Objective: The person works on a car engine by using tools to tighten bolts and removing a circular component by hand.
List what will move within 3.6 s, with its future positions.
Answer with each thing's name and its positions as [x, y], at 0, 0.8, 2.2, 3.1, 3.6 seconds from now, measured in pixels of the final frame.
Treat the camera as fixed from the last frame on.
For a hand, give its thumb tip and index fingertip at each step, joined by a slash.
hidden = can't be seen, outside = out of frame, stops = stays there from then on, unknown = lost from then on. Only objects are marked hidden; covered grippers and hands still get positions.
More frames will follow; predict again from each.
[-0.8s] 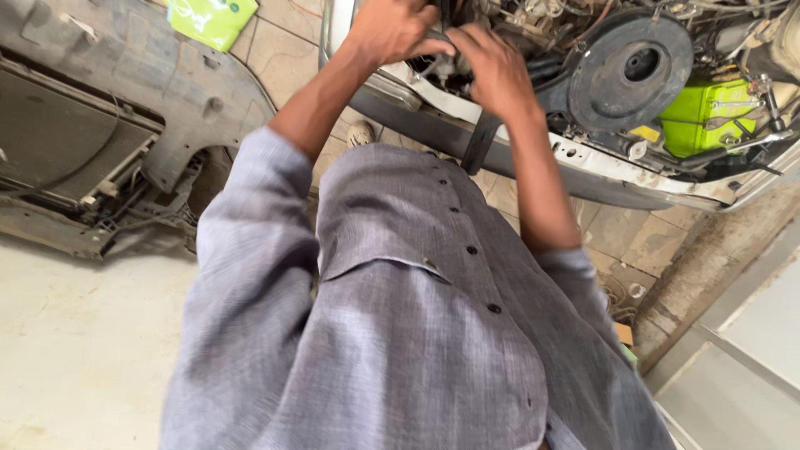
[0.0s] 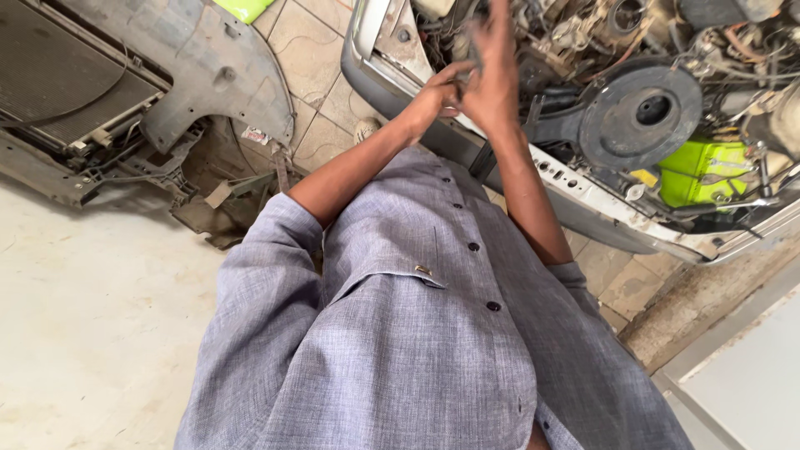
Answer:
black rubber drive belt: [471, 48] [490, 70] [471, 78] [471, 77] [470, 70]
left hand: [456, 99]/[468, 68] [464, 101]/[472, 88] [462, 90]/[465, 84] [461, 100]/[470, 92] [417, 104]/[421, 82]
right hand: [470, 77]/[498, 2] [503, 57]/[507, 48] [479, 85]/[513, 44] [456, 94]/[510, 45] [484, 98]/[489, 82]

